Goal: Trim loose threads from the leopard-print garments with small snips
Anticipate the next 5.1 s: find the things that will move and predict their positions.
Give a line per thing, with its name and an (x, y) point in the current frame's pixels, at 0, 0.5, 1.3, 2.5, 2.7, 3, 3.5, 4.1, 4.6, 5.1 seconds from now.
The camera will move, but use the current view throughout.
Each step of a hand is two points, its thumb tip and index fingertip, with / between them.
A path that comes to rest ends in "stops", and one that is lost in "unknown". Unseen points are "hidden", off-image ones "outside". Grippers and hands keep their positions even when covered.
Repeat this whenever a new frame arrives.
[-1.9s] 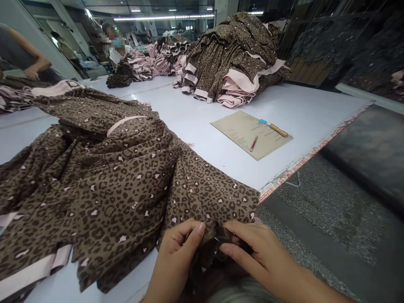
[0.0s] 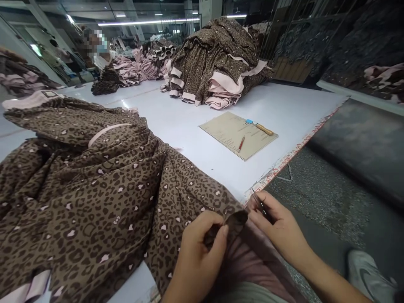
small black thread snips: (262, 207) (241, 234) (230, 252) (244, 230) (224, 250) (230, 248) (233, 252) (227, 255) (239, 243) (255, 211)
tied bundle of leopard-print garments: (104, 181) (102, 185) (98, 190) (100, 183) (98, 182) (96, 188) (97, 188) (97, 190) (98, 189) (100, 187)
left hand: (223, 224)/(228, 232) (201, 254)/(204, 237) (203, 261)/(203, 244) (201, 237)/(203, 256) (204, 237)/(207, 257) (201, 234)/(197, 259) (199, 233)/(199, 257) (201, 239)/(203, 263) (180, 241)/(191, 244) (234, 239)/(227, 235)
right hand: (244, 212)/(250, 212) (236, 235)/(226, 234) (222, 258)/(222, 261) (223, 231)/(224, 229) (218, 247)/(218, 252) (218, 245)/(223, 254) (219, 258)/(221, 253) (218, 260)/(221, 260) (225, 242)/(227, 244) (240, 214)/(240, 212)

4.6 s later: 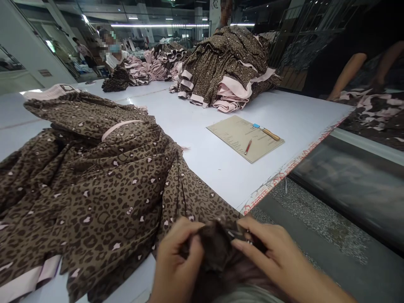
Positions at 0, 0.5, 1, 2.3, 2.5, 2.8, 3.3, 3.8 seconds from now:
small black thread snips: (249, 238) (265, 209) (260, 221) (224, 250) (228, 252) (239, 227) (229, 248) (230, 249)
left hand: (193, 232)/(203, 235) (243, 234)/(236, 230) (200, 234)/(200, 244) (198, 236)/(194, 237) (201, 237)/(197, 236) (200, 237)/(203, 249) (202, 227)/(195, 259) (201, 225)/(201, 256)
right hand: (236, 236)/(236, 239) (251, 210)/(250, 209) (241, 229)/(244, 226) (213, 251)/(214, 257) (209, 260)/(216, 263) (220, 227)/(225, 238) (220, 253)/(225, 255) (220, 253)/(228, 257)

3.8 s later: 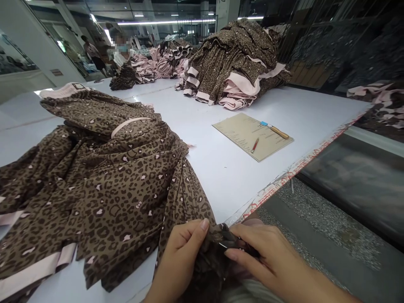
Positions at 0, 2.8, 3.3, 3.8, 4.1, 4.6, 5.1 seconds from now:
small black thread snips: (238, 245) hidden hidden hidden hidden (204, 158) (198, 176)
tied bundle of leopard-print garments: (126, 172) (137, 167) (134, 198) (113, 200) (110, 205) (107, 195) (103, 201)
left hand: (209, 220)/(209, 250) (153, 188)/(152, 187) (144, 186)/(144, 185) (88, 217)/(74, 180) (151, 193)/(129, 180) (117, 161)/(114, 173) (119, 159)/(113, 171)

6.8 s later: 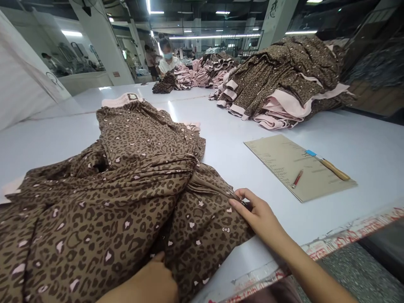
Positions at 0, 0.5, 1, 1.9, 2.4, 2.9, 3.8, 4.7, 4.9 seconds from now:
small black thread snips: (242, 201) (281, 226) (264, 255) (262, 252) (251, 252) (253, 253) (296, 239) (275, 251) (269, 254)
tied bundle of leopard-print garments: (136, 192) (144, 187) (146, 184) (143, 185) (141, 186) (142, 185) (147, 181) stops
left hand: (196, 301)/outside (239, 226)/(247, 222) (226, 248)/(243, 261) (231, 235)/(231, 231) (230, 240)/(237, 241) (229, 240)/(237, 249) (238, 224)/(247, 232) (228, 225)/(226, 224) (227, 225)/(226, 224)
right hand: (231, 198)/(234, 201) (267, 222)/(262, 223) (254, 253)/(248, 249) (250, 252)/(248, 253) (242, 254)/(240, 250) (245, 253)/(242, 247) (283, 234)/(276, 237) (259, 248)/(257, 253) (249, 248)/(246, 246)

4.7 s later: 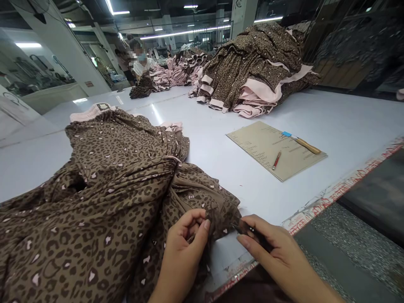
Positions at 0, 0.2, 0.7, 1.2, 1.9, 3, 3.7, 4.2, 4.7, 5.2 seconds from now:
small black thread snips: (254, 234) (245, 238) (252, 225) (265, 221) (240, 242) (228, 229) (224, 230) (253, 218) (270, 216) (266, 217)
left hand: (209, 220)/(209, 219) (208, 220)/(209, 219) (201, 234)/(210, 233) (220, 225)/(231, 221) (205, 247)/(213, 252) (203, 227)/(205, 229) (199, 223)/(204, 230) (184, 228)/(191, 229) (218, 212)/(222, 221) (214, 229)/(215, 220)
right hand: (239, 234)/(239, 239) (227, 237)/(227, 236) (237, 223)/(236, 222) (253, 219)/(249, 222) (226, 239)/(232, 254) (211, 227)/(213, 232) (216, 230)/(215, 234) (236, 216)/(236, 218) (258, 211)/(255, 217) (252, 213)/(249, 216)

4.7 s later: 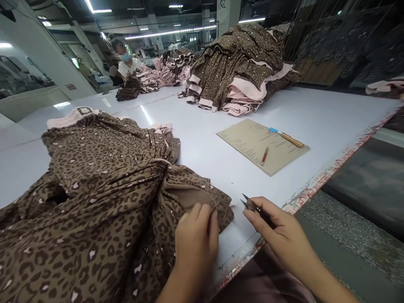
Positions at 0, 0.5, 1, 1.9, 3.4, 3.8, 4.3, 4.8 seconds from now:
small black thread snips: (259, 212) (255, 214) (221, 230) (224, 239) (209, 239) (211, 234) (224, 244) (243, 260)
tied bundle of leopard-print garments: (107, 199) (108, 199) (101, 205) (102, 203) (96, 209) (97, 208) (100, 206) (104, 201)
left hand: (209, 213)/(214, 222) (207, 231)/(208, 221) (187, 239)/(188, 242) (187, 243)/(194, 235) (189, 234)/(196, 240) (190, 234)/(196, 238) (214, 218)/(213, 223) (188, 232)/(197, 230)
right hand: (247, 209)/(245, 214) (242, 211)/(240, 214) (204, 231)/(200, 225) (217, 239)/(221, 254) (202, 241)/(203, 239) (205, 234)/(203, 237) outside/(216, 299) (236, 263)/(236, 285)

